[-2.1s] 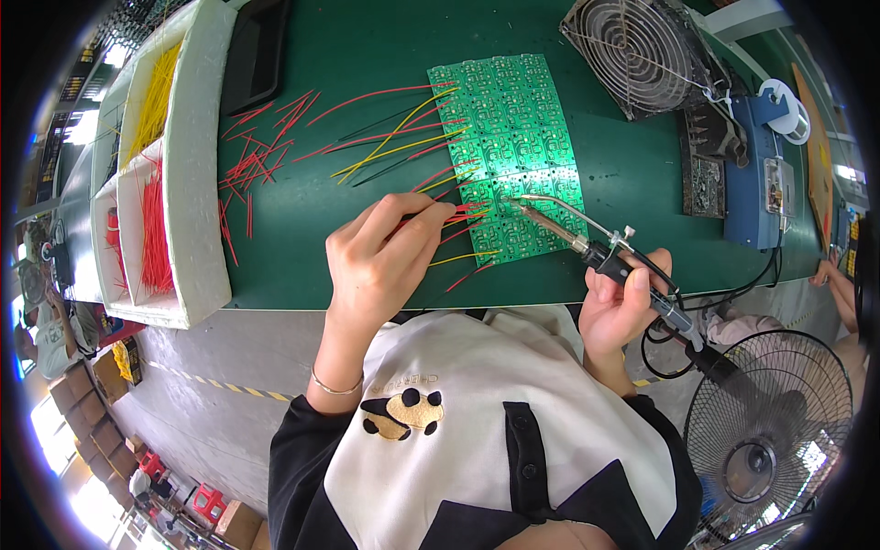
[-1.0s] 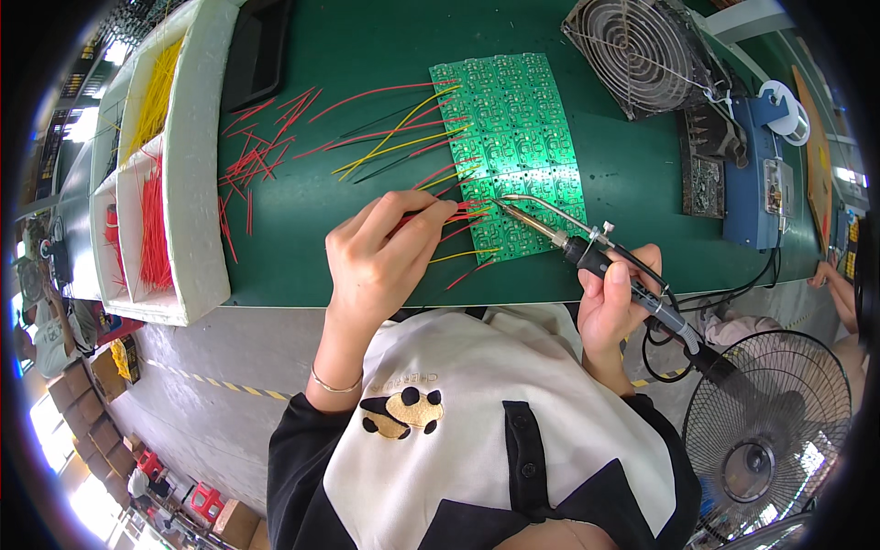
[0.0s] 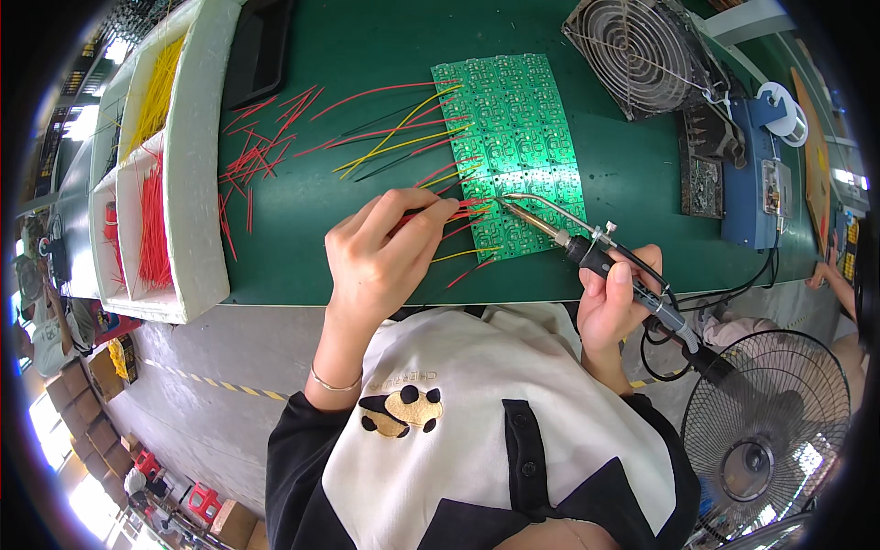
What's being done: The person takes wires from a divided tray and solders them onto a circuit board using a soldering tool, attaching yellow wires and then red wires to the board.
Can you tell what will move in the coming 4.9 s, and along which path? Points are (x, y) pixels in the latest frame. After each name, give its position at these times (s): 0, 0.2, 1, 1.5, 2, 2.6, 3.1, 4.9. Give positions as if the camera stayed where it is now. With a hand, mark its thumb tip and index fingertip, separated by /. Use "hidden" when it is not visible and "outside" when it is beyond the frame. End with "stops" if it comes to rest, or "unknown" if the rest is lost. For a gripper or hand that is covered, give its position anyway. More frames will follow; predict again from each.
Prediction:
soldering iron with solder feeder: (593, 257) (591, 257) (596, 257) (610, 253) (568, 228) (607, 246) (586, 259) (593, 262)
green circuit board panel: (512, 154) (512, 154) (512, 154) (512, 154) (502, 131) (501, 120) stops
bunch of short red wires: (458, 208) (457, 208) (459, 209) (438, 207) (428, 250) (440, 212) (435, 205) (434, 203)
left hand: (430, 217)/(444, 206) (431, 216)/(443, 206) (432, 217)/(445, 207) (410, 210)/(419, 201) (404, 245)/(413, 234) (437, 214)/(438, 206) (429, 211)/(429, 203) (427, 211)/(427, 201)
right hand: (617, 268)/(615, 260) (619, 262)/(615, 262) (625, 262)/(618, 263) (647, 263)/(627, 262) (601, 240)/(587, 231) (637, 267)/(626, 255) (619, 264)/(611, 261) (625, 268)/(618, 270)

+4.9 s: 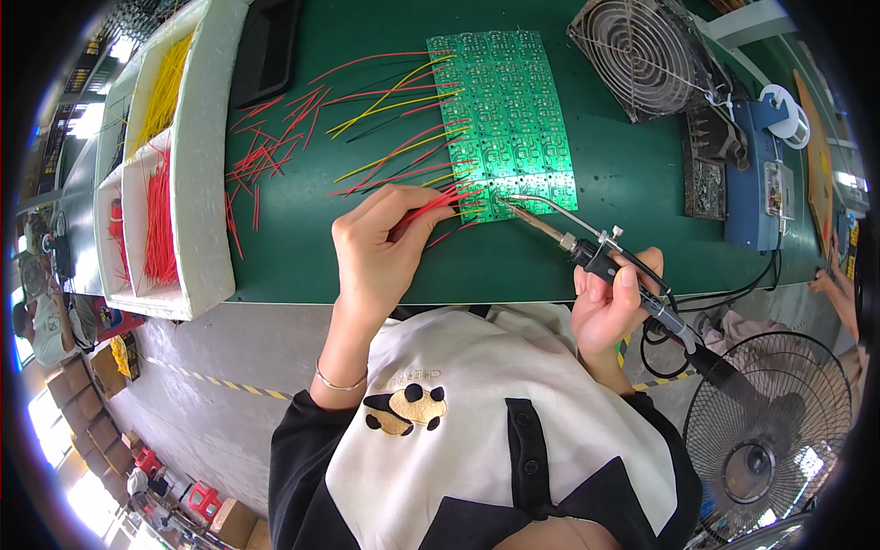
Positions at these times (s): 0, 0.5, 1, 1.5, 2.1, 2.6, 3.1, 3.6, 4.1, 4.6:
soldering iron with solder feeder: (597, 261) (608, 253) (614, 243) (610, 242) (609, 249) (651, 252) (645, 246) (645, 247) (645, 246) (636, 228)
bunch of short red wires: (440, 202) (436, 191) (131, 190) hidden hidden hidden hidden (109, 219) (62, 208) (439, 27)
left hand: (433, 210)/(433, 200) (427, 200)/(430, 190) (138, 219)/(145, 198) (120, 150)/(119, 148) (136, 201)/(134, 198) (134, 212)/(133, 212) (124, 216)/(124, 219) (102, 214)/(106, 214) (66, 219)/(72, 207) (422, 32)/(419, 27)
right hand: (628, 267)/(621, 269) (640, 254)/(629, 263) (641, 247)/(634, 264) (638, 245)/(627, 255) (630, 252)/(624, 262) (674, 262)/(661, 269) (667, 260)/(659, 262) (668, 261)/(660, 263) (669, 260)/(661, 262) (663, 239)/(655, 249)

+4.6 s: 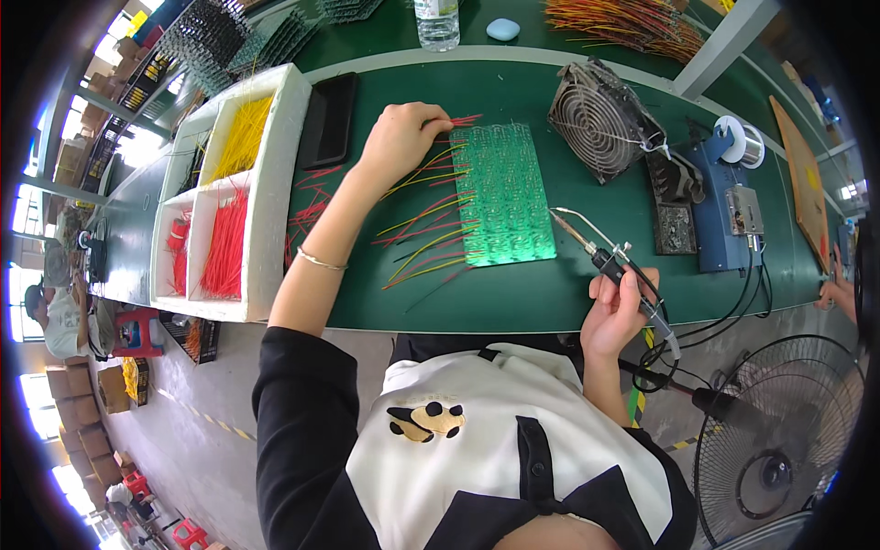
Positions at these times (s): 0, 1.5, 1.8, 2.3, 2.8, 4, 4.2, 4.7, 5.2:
soldering iron with solder feeder: (609, 265) (576, 237) (574, 238) (571, 239) (569, 240) (572, 240) (582, 239) (592, 236) (588, 259)
green circuit board panel: (503, 192) (518, 247) stops
bunch of short red wires: (458, 121) (475, 203) (476, 203) (475, 202) (475, 203) (476, 201) (475, 199) (370, 181) (487, 234)
left hand: (445, 125)/(443, 121) (443, 223)/(465, 196) (444, 225)/(465, 196) (445, 222)/(466, 195) (445, 222)/(465, 196) (445, 221)/(468, 193) (444, 222)/(466, 192) (346, 200)/(360, 175) (467, 242)/(476, 231)
right hand: (632, 270)/(628, 281) (593, 236)/(594, 245) (591, 238)/(591, 245) (588, 238)/(590, 245) (583, 244)/(588, 244) (588, 244)/(592, 244) (601, 243)/(602, 246) (609, 240)/(609, 243) (607, 265)/(602, 266)

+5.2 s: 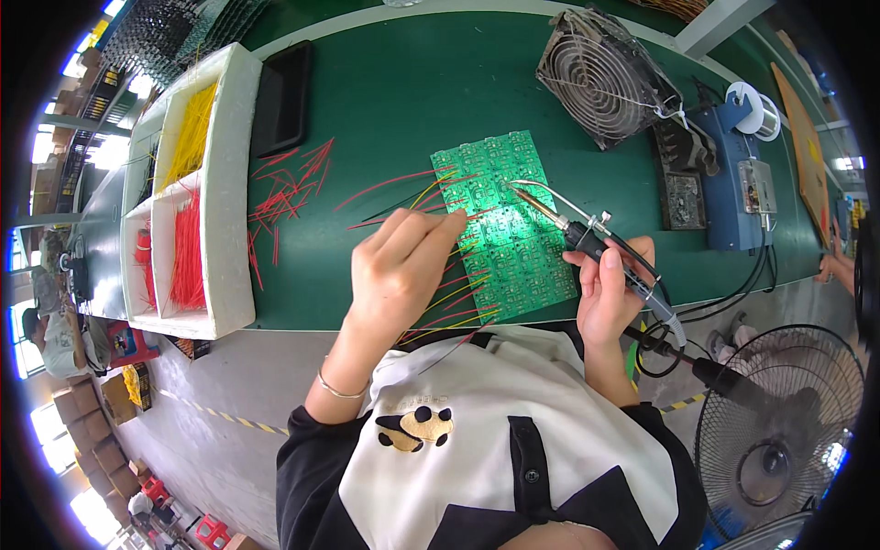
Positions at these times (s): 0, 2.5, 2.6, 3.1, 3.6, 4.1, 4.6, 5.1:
soldering iron with solder feeder: (588, 242) (579, 256) (579, 255) (604, 248) (588, 259) (568, 209) (576, 259) (577, 259)
green circuit board panel: (506, 225) (506, 225) (506, 225) (506, 225) (505, 226) (495, 197) stops
bunch of short red wires: (469, 217) hidden (473, 218) (474, 217) (490, 263) (472, 217) (464, 219) (464, 221)
right hand: (610, 250)/(604, 249) (600, 257)/(599, 262) (601, 256)/(601, 262) (618, 266)/(617, 253) (597, 282)/(603, 268) (580, 230)/(584, 221) (588, 272)/(594, 254) (596, 272)/(596, 250)

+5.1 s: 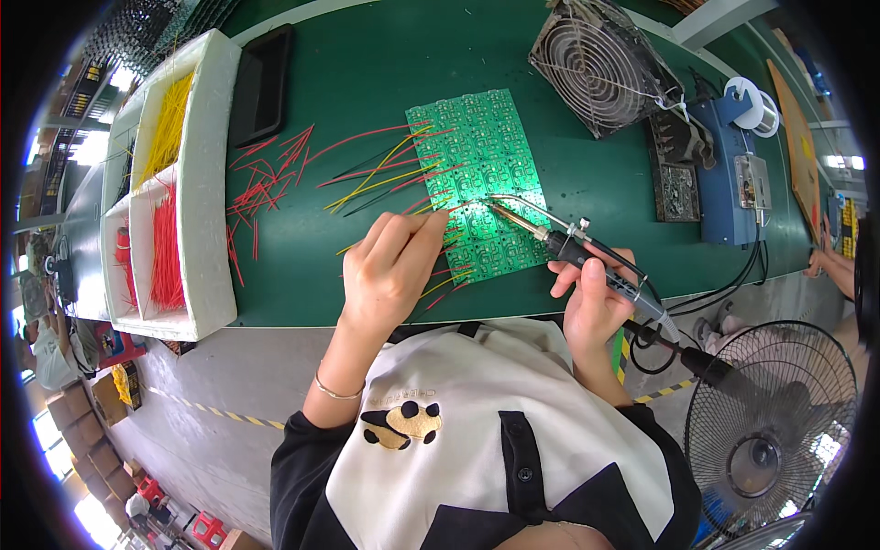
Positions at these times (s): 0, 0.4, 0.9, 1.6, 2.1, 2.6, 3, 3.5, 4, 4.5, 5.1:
soldering iron with solder feeder: (569, 250) (568, 249) (569, 249) (569, 249) (590, 247) (608, 258) (599, 243) (584, 239) (583, 252) (581, 257) (573, 254)
green circuit board panel: (480, 184) (480, 184) (480, 184) (480, 184) (480, 184) (480, 184) (480, 164) (475, 155) stops
bunch of short red wires: (451, 210) (451, 210) (452, 209) (452, 209) (451, 209) (486, 282) (477, 250) (465, 210) stops
left hand: (430, 229)/(438, 215) (429, 231)/(440, 215) (433, 228)/(440, 217) (434, 230)/(441, 217) (433, 228)/(442, 215) (451, 293)/(467, 278) (472, 268)/(494, 245) (434, 234)/(454, 211) (441, 225)/(446, 217) (433, 227)/(443, 217) unknown

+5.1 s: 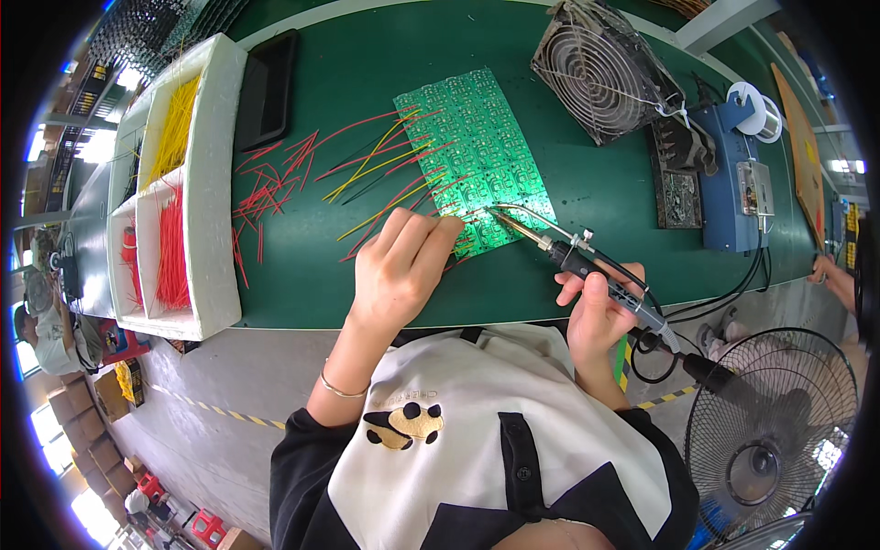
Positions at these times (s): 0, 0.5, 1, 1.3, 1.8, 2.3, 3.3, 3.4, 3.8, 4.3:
soldering iron with solder feeder: (573, 261) (573, 261) (572, 261) (572, 261) (572, 260) (571, 261) (606, 266) (605, 263) (604, 264) (590, 277)
green circuit board panel: (474, 162) (474, 162) (474, 162) (474, 162) (474, 162) (474, 162) (475, 160) (476, 159) (477, 145) (480, 143)
bunch of short red wires: (462, 218) (464, 217) (465, 217) (467, 217) (466, 217) (467, 217) (465, 216) (464, 212) (456, 190) hidden
right hand: (591, 277)/(600, 263) (591, 275)/(598, 262) (591, 274)/(598, 263) (592, 275)/(599, 264) (591, 275)/(598, 264) (590, 275)/(599, 265) (633, 285)/(624, 274) (629, 283)/(625, 269) (629, 281)/(623, 270) (612, 293)/(610, 280)

